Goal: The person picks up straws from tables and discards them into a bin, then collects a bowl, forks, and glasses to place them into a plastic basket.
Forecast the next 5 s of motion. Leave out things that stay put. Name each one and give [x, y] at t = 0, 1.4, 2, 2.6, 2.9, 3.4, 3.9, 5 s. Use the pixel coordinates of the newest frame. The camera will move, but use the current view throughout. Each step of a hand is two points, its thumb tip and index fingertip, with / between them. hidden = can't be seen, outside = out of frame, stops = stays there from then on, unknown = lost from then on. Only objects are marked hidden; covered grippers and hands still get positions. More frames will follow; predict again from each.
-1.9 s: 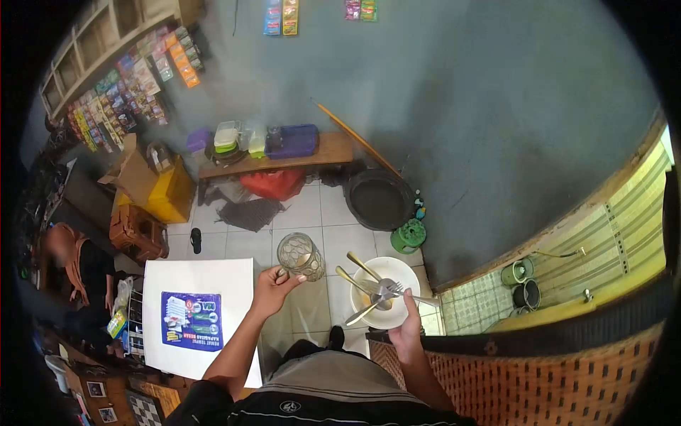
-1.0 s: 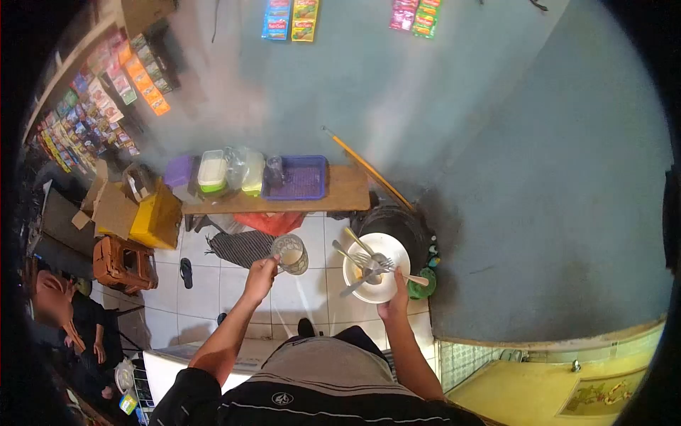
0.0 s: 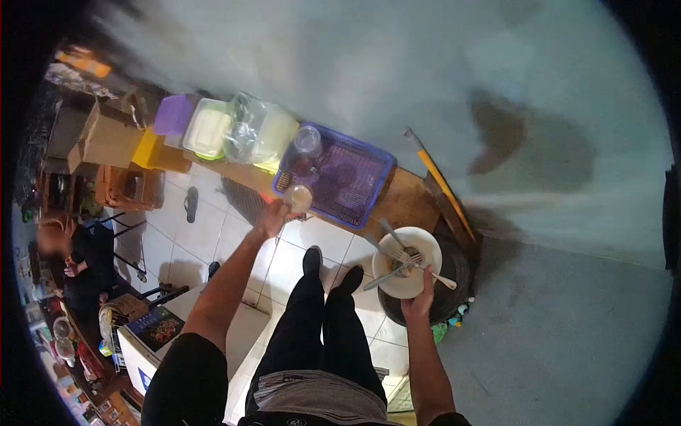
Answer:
glass mug with milky residue: [298, 199] [296, 184] [295, 184] [298, 185] [298, 185] [298, 185] hidden hidden
white bowl with cutlery: [406, 262] [399, 209] [400, 199] [400, 194] [400, 194] [400, 194] [400, 194] hidden
left hand: [288, 207]/[287, 203] [286, 186]/[285, 184] [284, 192]/[283, 185] [281, 192]/[279, 185] [279, 226]/[280, 210] [385, 258]/[373, 264] [415, 378]/[402, 366] outside
right hand: [428, 269]/[419, 259] [413, 219]/[409, 220] [414, 208]/[410, 213] [407, 216]/[402, 217] [394, 274]/[388, 274] [462, 309]/[447, 304] outside/[375, 423] outside

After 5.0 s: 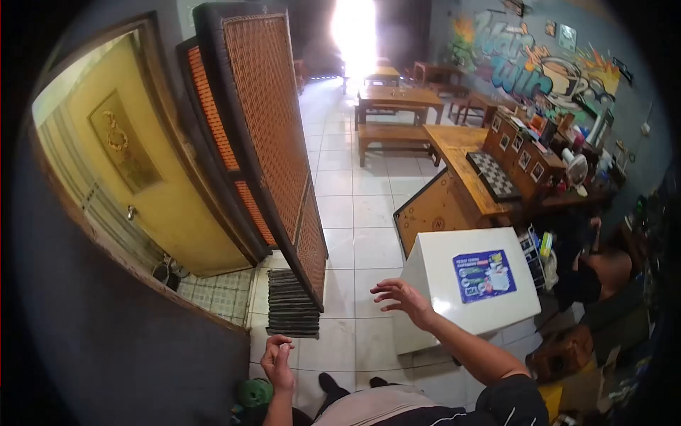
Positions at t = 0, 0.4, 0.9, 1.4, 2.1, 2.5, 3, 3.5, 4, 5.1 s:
left hand: [286, 347]/[284, 360] [272, 307]/[264, 316] [340, 258]/[328, 261] [378, 167]/[377, 176] [368, 114]/[369, 119] [383, 102]/[382, 107] [369, 85]/[371, 89] [412, 84]/[410, 86] [429, 83]/[427, 84] [477, 89]/[475, 90]
right hand: [404, 286]/[381, 286] [398, 284]/[383, 275] [464, 259]/[448, 251] [447, 168]/[432, 167] [435, 133]/[427, 135] [428, 104]/[421, 106] [422, 96]/[417, 98] [447, 104]/[443, 105] [449, 87]/[449, 88] [496, 94]/[496, 95]

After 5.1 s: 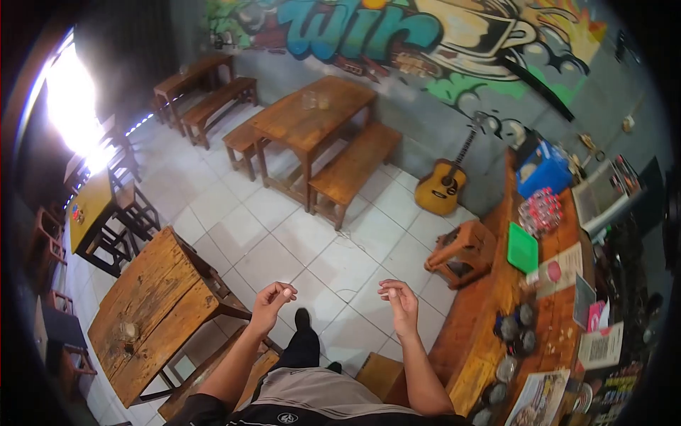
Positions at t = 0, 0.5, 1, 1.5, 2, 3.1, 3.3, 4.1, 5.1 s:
patterned clear glass mug: [310, 100] [310, 100] [310, 100] [310, 100] [310, 100] [306, 107] [307, 111] [253, 123] [243, 368]
glass mug with orange drink: [323, 102] [323, 102] [323, 102] [323, 102] [323, 102] [326, 104] [325, 111] [266, 111] [211, 339]
left hand: [290, 289]/[287, 299] [290, 174]/[286, 184] [305, 118]/[305, 126] [276, 101]/[277, 107] [297, 101]/[296, 104] [310, 115]/[305, 116] [308, 119]/[303, 120] [267, 128]/[257, 132] [252, 341]/[260, 358]
right hand: [389, 289]/[385, 286] [363, 177]/[357, 179] [359, 123]/[355, 126] [330, 101]/[327, 104] [336, 102]/[333, 107] [322, 109]/[326, 113] [323, 117]/[326, 118] [274, 123]/[275, 118] [230, 329]/[219, 325]

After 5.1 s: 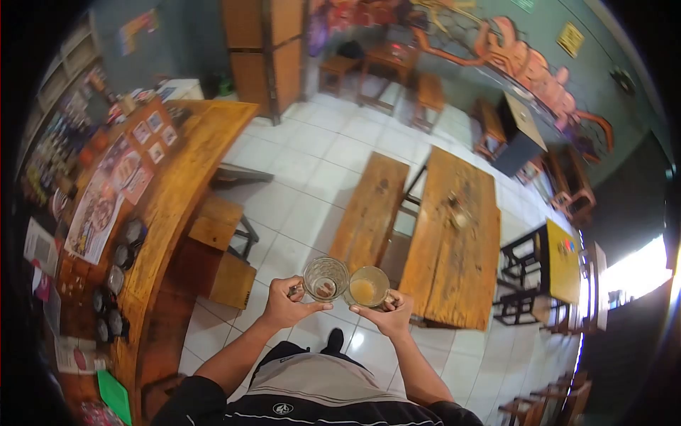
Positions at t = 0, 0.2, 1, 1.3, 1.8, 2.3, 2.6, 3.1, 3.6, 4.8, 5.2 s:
patterned clear glass mug: [326, 279] [276, 243] [275, 122] [304, 84] [285, 61] [282, 40] [278, 38] [241, 39] [215, 37] [172, 46] [171, 45]
glass mug with orange drink: [367, 288] [316, 238] [301, 119] [327, 86] [303, 58] [299, 37] [293, 33] [251, 36] [223, 34] [177, 41] [175, 43]
left hand: [329, 306]/[317, 292] [287, 272]/[277, 263] [274, 144]/[269, 142] [306, 101]/[302, 99] [289, 73]/[285, 74] [286, 49]/[283, 50] [283, 46]/[279, 46] [248, 45]/[243, 47] [220, 42]/[214, 45] [177, 50]/[174, 51] [176, 48]/[171, 51]
right hand: [356, 306]/[369, 302] [316, 265]/[328, 259] [295, 141]/[312, 147] [323, 104]/[338, 108] [303, 74]/[314, 72] [299, 49]/[306, 49] [294, 43]/[300, 43] [254, 45]/[256, 45] [226, 42]/[231, 40] [179, 47]/[181, 47] [177, 49]/[181, 47]

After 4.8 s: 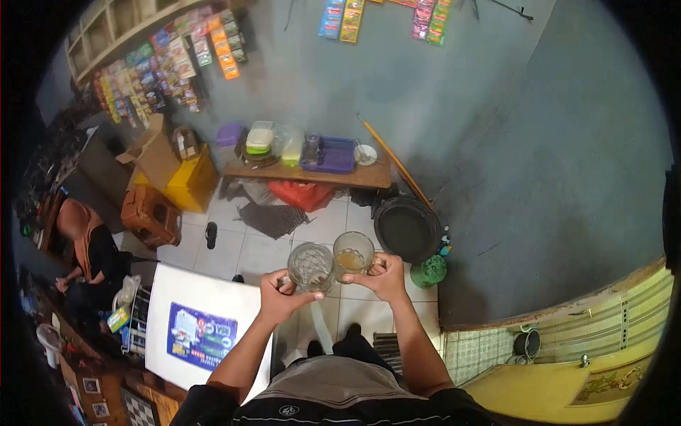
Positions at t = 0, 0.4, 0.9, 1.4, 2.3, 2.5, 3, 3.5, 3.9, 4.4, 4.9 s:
patterned clear glass mug: [312, 267] [368, 192] [339, 146] [335, 133] [325, 152] [325, 154] [321, 156] [321, 156] [321, 156] [321, 156] hidden
glass mug with orange drink: [352, 256] [394, 182] [364, 131] [352, 116] [338, 138] [336, 142] [326, 143] [325, 143] [325, 143] [325, 143] hidden
left hand: [319, 295]/[304, 286] [372, 211]/[350, 207] [346, 155]/[335, 155] [330, 133]/[333, 140] [325, 152]/[329, 159] [325, 154]/[328, 162] [322, 157]/[324, 164] [326, 153]/[322, 161] [324, 140]/[322, 143] [311, 136]/[310, 139] [360, 109]/[363, 112]
right hand: [346, 276]/[360, 272] [388, 200]/[405, 202] [362, 144]/[366, 140] [358, 123]/[366, 126] [344, 140]/[346, 146] [341, 143]/[343, 150] [329, 145]/[333, 152] [332, 142]/[333, 149] [337, 132]/[333, 136] [333, 123]/[327, 125] [397, 107]/[394, 111]

